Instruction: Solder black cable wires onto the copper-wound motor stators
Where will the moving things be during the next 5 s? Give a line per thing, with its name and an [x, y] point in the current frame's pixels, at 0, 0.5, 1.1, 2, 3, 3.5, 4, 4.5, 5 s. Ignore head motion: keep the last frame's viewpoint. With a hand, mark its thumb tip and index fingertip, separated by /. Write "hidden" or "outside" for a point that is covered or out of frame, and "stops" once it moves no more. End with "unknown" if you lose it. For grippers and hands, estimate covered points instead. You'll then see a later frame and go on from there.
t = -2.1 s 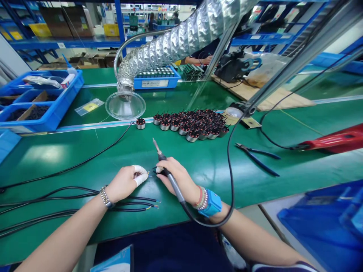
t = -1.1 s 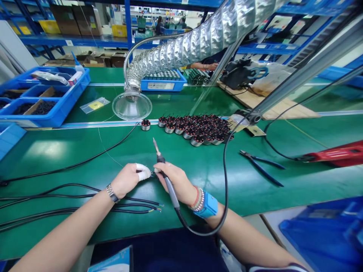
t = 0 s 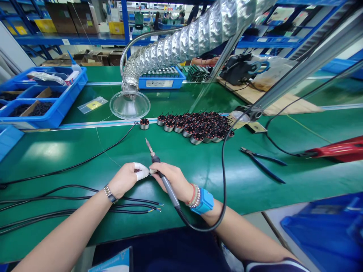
soldering iron: [162, 176] [168, 173] [170, 167] [161, 165] [165, 163] [162, 165] [171, 186] [167, 184] [165, 183]
left hand: [151, 174]/[150, 176] [151, 174]/[151, 175] [150, 173]/[150, 176] [150, 174]/[152, 176] [151, 174]/[151, 175] [151, 174]/[152, 177] [152, 175]/[147, 182] stops
right hand: [155, 173]/[150, 171] [157, 173]/[154, 164] [162, 169]/[158, 157] [153, 169]/[148, 166] [154, 170]/[151, 162] [154, 170]/[148, 162] [166, 183]/[160, 181] [159, 181]/[153, 177] [159, 179]/[152, 174]

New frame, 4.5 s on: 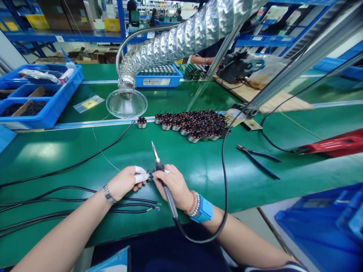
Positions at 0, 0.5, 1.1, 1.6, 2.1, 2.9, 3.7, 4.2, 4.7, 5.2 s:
soldering iron: [164, 182] [163, 182] [172, 178] [216, 156] [199, 136] [202, 167] [182, 169] [182, 175] [181, 176] [178, 176]
copper-wound motor stator: [156, 175] [155, 175] [157, 166] [144, 137] stops
copper-wound motor stator: hidden hidden hidden hidden [196, 134] [181, 170] [174, 175] [174, 179] stops
black cable: [68, 199] [68, 201] [64, 201] [70, 166] [74, 178] stops
black cable: hidden hidden hidden hidden hidden [68, 192] [77, 196] [95, 193] stops
left hand: [152, 176]/[146, 182] [151, 177]/[146, 183] [148, 168]/[144, 174] [136, 137]/[133, 139] [127, 157]/[121, 139] [141, 180]/[145, 176] [158, 174]/[153, 178] [169, 171]/[159, 175] [166, 173]/[156, 178] [168, 175]/[159, 180]
right hand: [156, 180]/[151, 176] [156, 178]/[150, 173] [165, 175]/[159, 166] [201, 159]/[204, 149] [198, 140]/[193, 130] [189, 172]/[193, 160] [172, 183]/[174, 164] [172, 188]/[173, 169] [170, 187]/[173, 168] [168, 186]/[170, 168]

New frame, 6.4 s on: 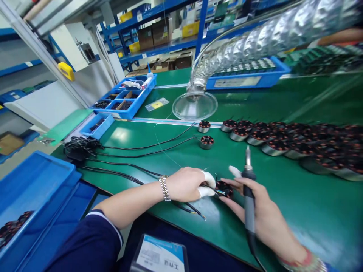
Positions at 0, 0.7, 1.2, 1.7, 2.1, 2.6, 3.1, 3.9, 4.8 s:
soldering iron: [249, 196] [248, 208] [247, 214] [249, 208] [234, 211] [250, 191] [248, 196] [257, 192] [245, 199]
copper-wound motor stator: [223, 190] [215, 185] [215, 186] [216, 184] [214, 185] [220, 187] stops
black cable: [142, 168] [132, 165] [131, 164] [132, 165] [133, 165] [135, 167] stops
left hand: [211, 192]/[212, 190] [207, 182]/[205, 192] [206, 183]/[211, 181] [202, 180]/[206, 179] [199, 173]/[205, 175] [209, 190]/[209, 198] [209, 188]/[212, 193] [192, 170]/[202, 163] [209, 190]/[208, 195]
right hand: [222, 196]/[231, 178] [227, 200]/[225, 192] [227, 203]/[222, 195] [227, 199]/[228, 188] [217, 204]/[223, 191] [218, 194]/[228, 176] [217, 190]/[228, 175] [222, 186]/[238, 174] [210, 192]/[223, 178]

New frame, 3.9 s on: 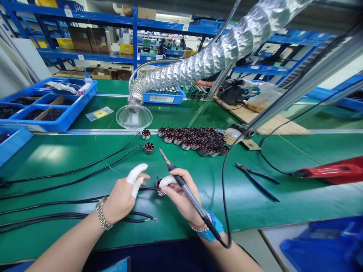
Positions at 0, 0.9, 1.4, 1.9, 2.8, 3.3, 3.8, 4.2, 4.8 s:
soldering iron: [183, 184] [177, 193] [176, 195] [177, 193] [180, 185] [178, 186] [191, 180] [176, 175] [210, 192]
black cable: [77, 202] [75, 204] [73, 206] [75, 205] [77, 205] [77, 202] [83, 199] stops
left hand: [140, 180]/[148, 170] [156, 195]/[155, 200] [156, 204]/[153, 212] [156, 200]/[151, 210] [151, 186]/[149, 191] [155, 177]/[152, 179] [153, 179]/[152, 181] [155, 177]/[153, 180] [153, 180]/[152, 182]
right hand: [163, 188]/[172, 173] [156, 197]/[163, 181] [157, 205]/[164, 188] [157, 201]/[165, 186] [161, 188]/[167, 173] [166, 195]/[166, 179] [176, 176]/[174, 170] [158, 177]/[161, 164] [192, 187]/[186, 183]

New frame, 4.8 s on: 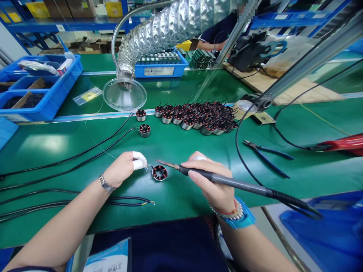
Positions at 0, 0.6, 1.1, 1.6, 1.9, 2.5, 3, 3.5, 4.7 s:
soldering iron: [209, 176] [200, 176] [197, 174] [198, 174] [205, 173] [201, 170] [165, 166] [163, 170] [167, 172]
black cable: [68, 190] [67, 192] [68, 191] [69, 190] [69, 190] [70, 191] [63, 193] [59, 196] [61, 196]
right hand: [189, 171]/[181, 168] [183, 172]/[175, 170] [180, 172]/[173, 169] [181, 171]/[173, 168] [186, 169]/[178, 166] [187, 168]/[181, 158] [153, 163]/[147, 155] [158, 168]/[147, 165] [155, 174]/[152, 164]

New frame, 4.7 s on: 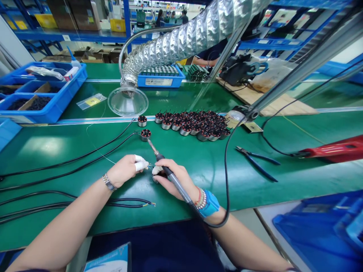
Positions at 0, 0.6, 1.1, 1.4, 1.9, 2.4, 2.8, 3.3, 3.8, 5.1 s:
soldering iron: [168, 173] [171, 169] [203, 182] [202, 181] [200, 181] [203, 181] [200, 181] [200, 181] [208, 180] [175, 183]
black cable: [68, 194] [70, 194] [74, 194] stops
right hand: [157, 175]/[155, 166] [158, 171]/[158, 157] [186, 177]/[178, 175] [185, 177]/[178, 175] [183, 177]/[176, 175] [185, 177]/[178, 175] [184, 177]/[176, 175] [184, 177]/[176, 175] [191, 175]/[184, 172] [164, 180]/[160, 175]

